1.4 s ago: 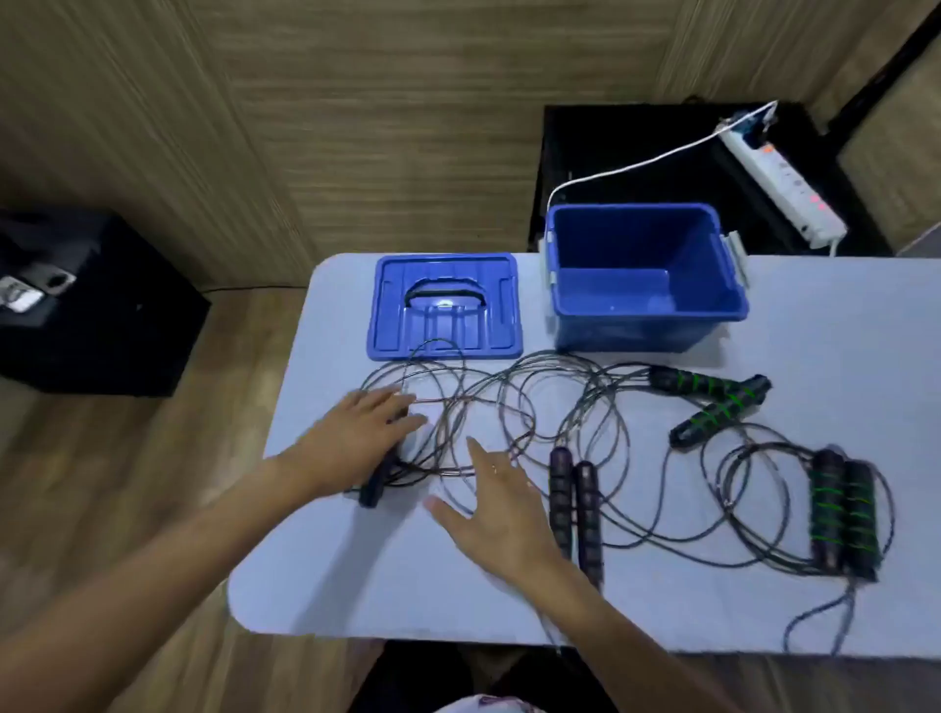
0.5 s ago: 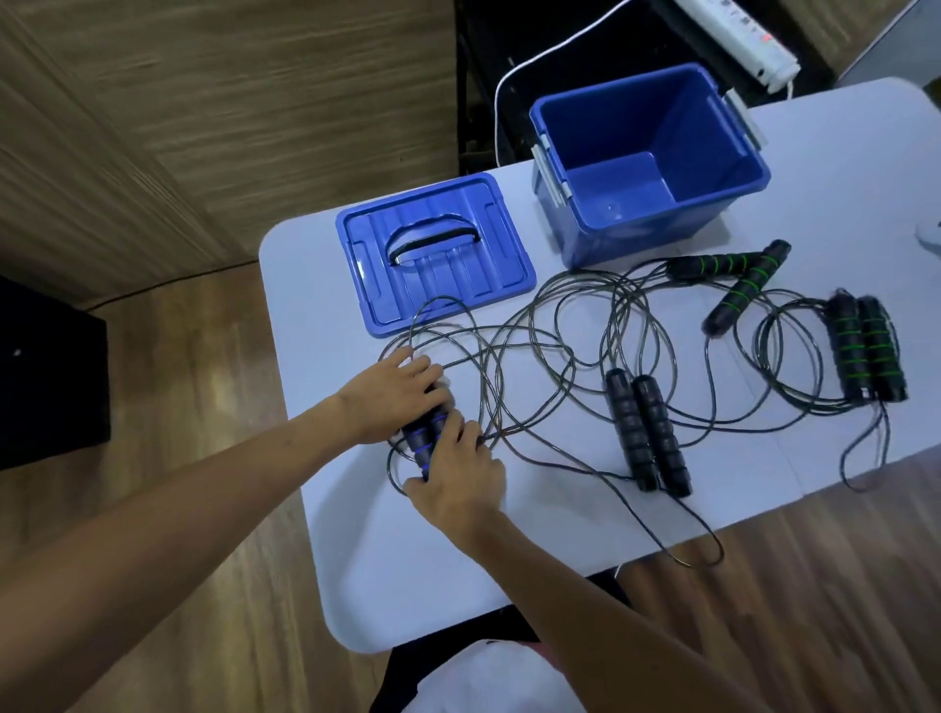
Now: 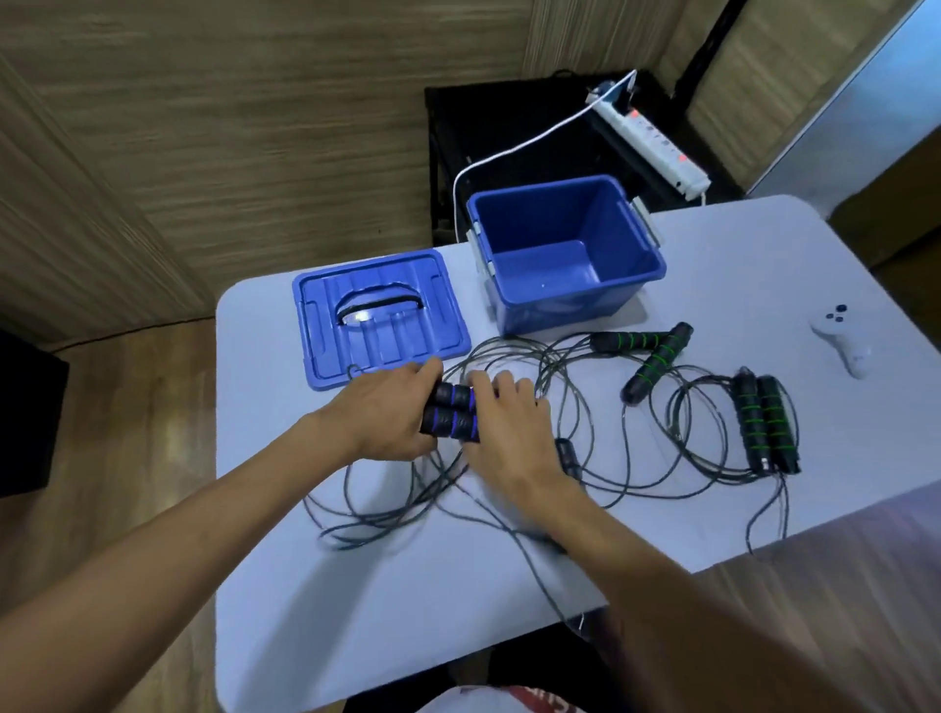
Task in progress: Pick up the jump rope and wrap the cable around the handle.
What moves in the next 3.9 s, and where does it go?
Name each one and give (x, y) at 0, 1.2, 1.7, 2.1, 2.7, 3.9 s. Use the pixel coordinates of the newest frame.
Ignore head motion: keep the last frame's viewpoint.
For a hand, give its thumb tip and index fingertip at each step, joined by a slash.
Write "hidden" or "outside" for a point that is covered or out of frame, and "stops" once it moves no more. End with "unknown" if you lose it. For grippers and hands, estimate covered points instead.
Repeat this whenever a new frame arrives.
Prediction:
jump rope with black and blue handles: (454, 413) outside outside outside outside outside
left hand: (434, 433)/(432, 391) outside outside outside outside outside
right hand: (471, 444)/(478, 392) outside outside outside outside outside

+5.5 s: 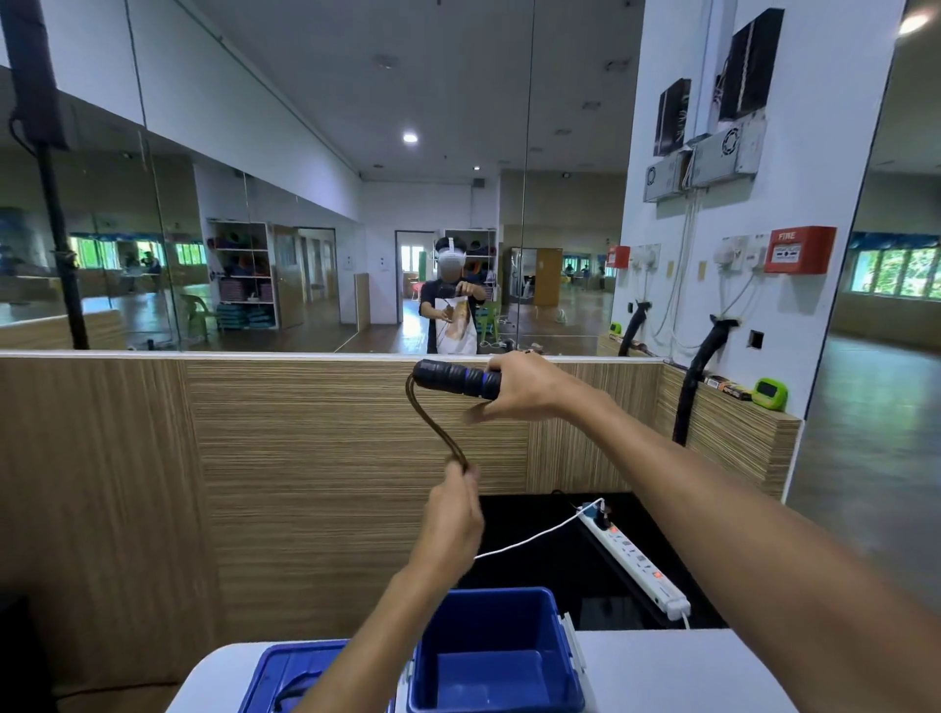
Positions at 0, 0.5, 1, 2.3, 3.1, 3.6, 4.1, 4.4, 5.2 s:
jump rope with black and blue handles: (468, 382) (477, 367) (459, 472) (492, 414) (499, 437) (459, 451) (460, 521) (467, 539) (469, 460)
left hand: (473, 460)/(479, 473) (531, 431)/(529, 439) (453, 468)/(450, 478) (509, 454)/(526, 481) (525, 450)/(526, 505) (497, 526)/(490, 570) (467, 492)/(466, 484) (489, 457)/(472, 451) (468, 495)/(486, 460)
right hand: (462, 421)/(491, 397) (480, 415)/(494, 383) (493, 488)/(482, 450) (515, 429)/(514, 390) (524, 450)/(525, 427) (484, 474)/(478, 441) (479, 554)/(462, 500) (480, 556)/(482, 493) (480, 472)/(478, 432)

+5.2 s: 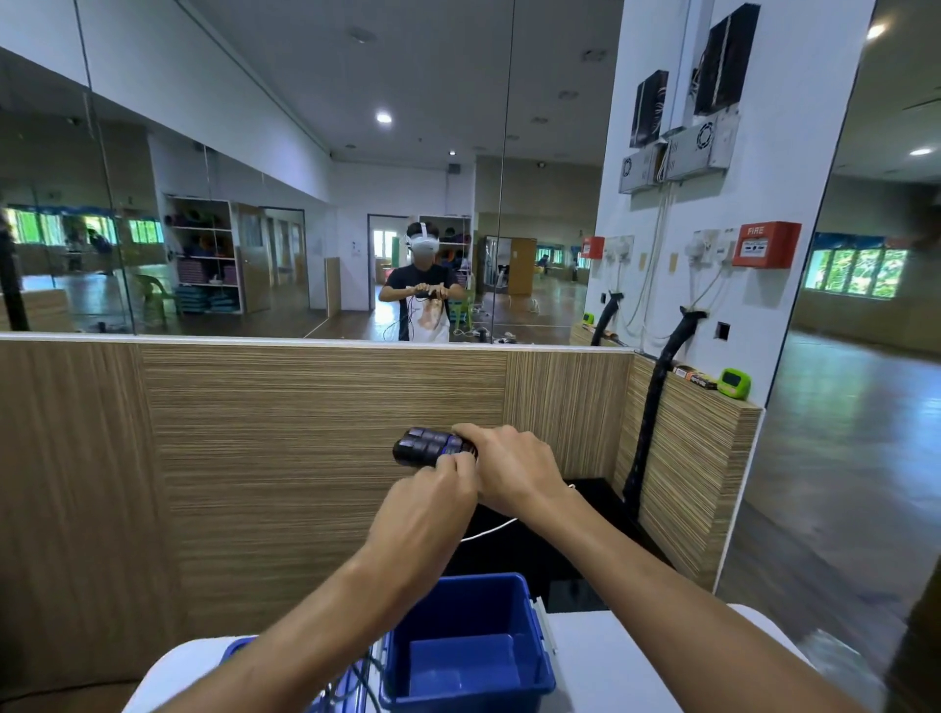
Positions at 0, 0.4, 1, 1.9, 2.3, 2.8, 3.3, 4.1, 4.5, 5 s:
jump rope with black and blue handles: (445, 448) (435, 440) (424, 466) (379, 493) (355, 572) (408, 513) (440, 459) (438, 484) (421, 477) (441, 473)
left hand: (444, 485)/(463, 449) (452, 509)/(460, 518) (417, 487)/(437, 531) (389, 560)/(381, 599) (370, 551)/(359, 542) (369, 511)/(366, 503) (378, 558)/(350, 541) (361, 534)/(367, 540) (366, 607)/(392, 592) (400, 618)/(395, 631)
right hand: (456, 461)/(455, 421) (446, 454)/(438, 397) (437, 483)/(453, 450) (385, 539)/(392, 499) (345, 621)/(345, 551) (405, 531)/(407, 468) (445, 477)/(448, 416) (441, 504)/(449, 454) (418, 498)/(420, 440) (442, 496)/(447, 444)

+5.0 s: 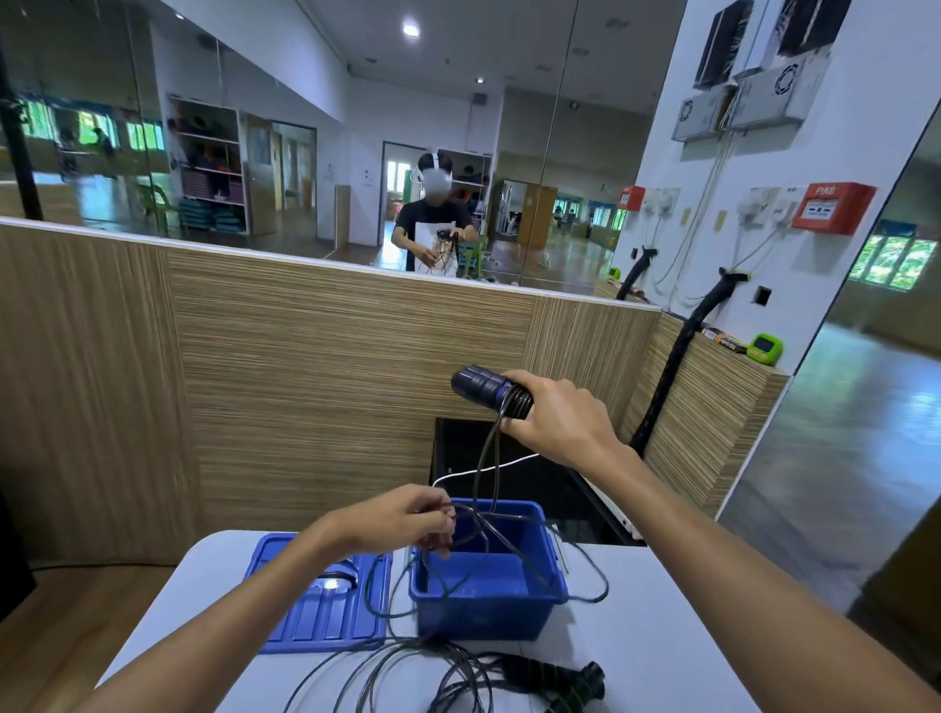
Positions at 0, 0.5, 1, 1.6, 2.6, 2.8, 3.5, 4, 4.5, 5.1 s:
jump rope with black and blue handles: (500, 394) (520, 411) (527, 404) (486, 426) (486, 433) (487, 437) (458, 460) (450, 480) (437, 509) (447, 505)
left hand: (453, 520)/(448, 530) (407, 450)/(410, 481) (388, 488)/(391, 521) (476, 411)/(492, 458) (493, 442)/(488, 473) (491, 456)/(485, 489) (454, 501)/(462, 503) (445, 514)/(447, 524) (419, 534)/(432, 536) (433, 464)/(428, 465)
right hand: (499, 416)/(504, 368) (518, 430)/(525, 385) (521, 426)/(529, 378) (482, 440)/(490, 389) (486, 451)/(502, 420) (483, 459)/(502, 428) (440, 500)/(455, 476) (450, 513)/(445, 478) (443, 541)/(427, 509) (437, 530)/(445, 456)

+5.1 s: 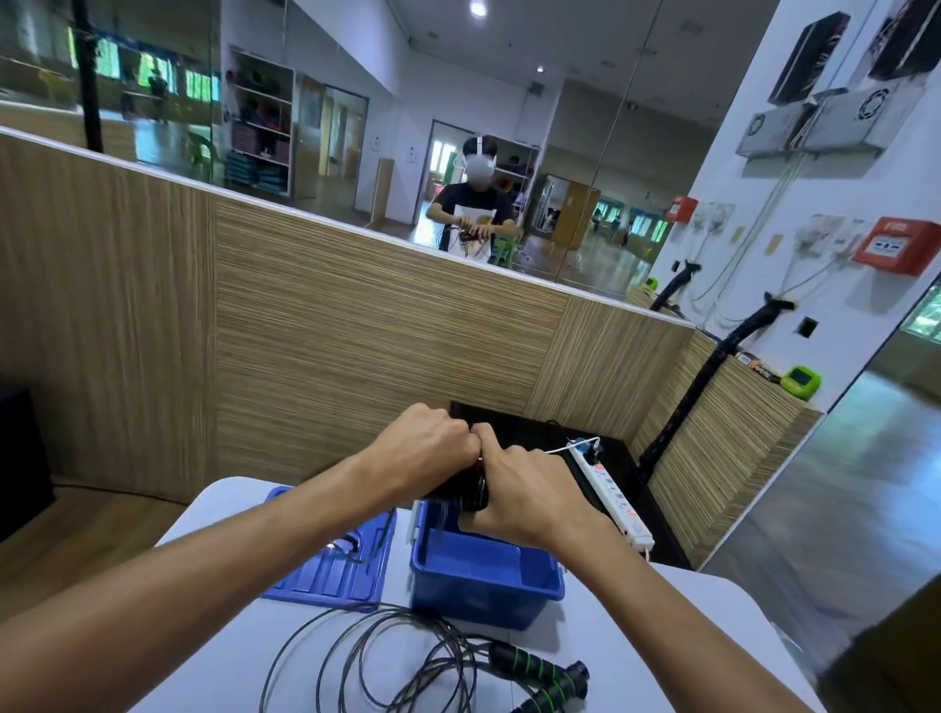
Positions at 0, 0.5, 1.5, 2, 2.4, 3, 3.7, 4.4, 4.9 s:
jump rope with black and blue handles: (468, 484) (471, 446) (574, 410) (591, 407) (559, 408) (504, 427) (506, 432) (503, 446) (502, 453)
left hand: (459, 442)/(454, 443) (464, 468)/(448, 452) (404, 452)/(365, 505) (370, 461)/(332, 510) (375, 482)/(358, 518) (490, 405)/(485, 437) (525, 437)/(523, 475) (505, 461)/(495, 502) (487, 483)/(484, 516)
right hand: (455, 506)/(471, 435) (469, 464)/(481, 411) (564, 426)/(587, 396) (579, 424)/(603, 397) (547, 426)/(575, 390) (493, 444)/(517, 395) (508, 457)/(529, 432) (491, 467)/(521, 445) (494, 484)/(505, 459)

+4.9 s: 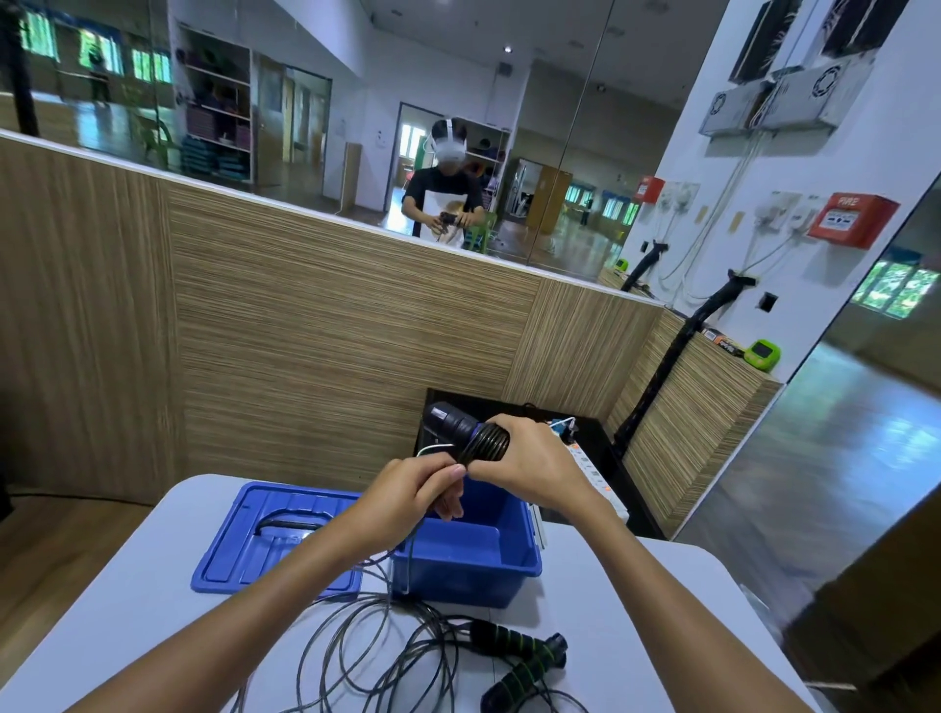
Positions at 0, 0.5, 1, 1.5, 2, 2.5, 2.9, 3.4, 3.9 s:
jump rope with black and blue handles: (472, 435) (442, 497) (458, 495) (474, 432) (471, 416) (478, 417) (461, 445) (452, 481) (440, 493)
left hand: (458, 465)/(456, 498) (426, 495)/(432, 498) (451, 464)/(451, 452) (439, 418)/(451, 418) (459, 424)/(473, 466) (473, 444)/(467, 488) (442, 481)/(444, 510) (421, 474)/(421, 474) (422, 438)/(418, 430)
right hand: (465, 466)/(476, 441) (430, 536)/(436, 489) (439, 520)/(454, 459) (457, 452)/(472, 386) (459, 437)/(480, 367) (469, 438)/(497, 395) (454, 475)/(462, 426) (437, 527)/(441, 470) (423, 530)/(461, 472)

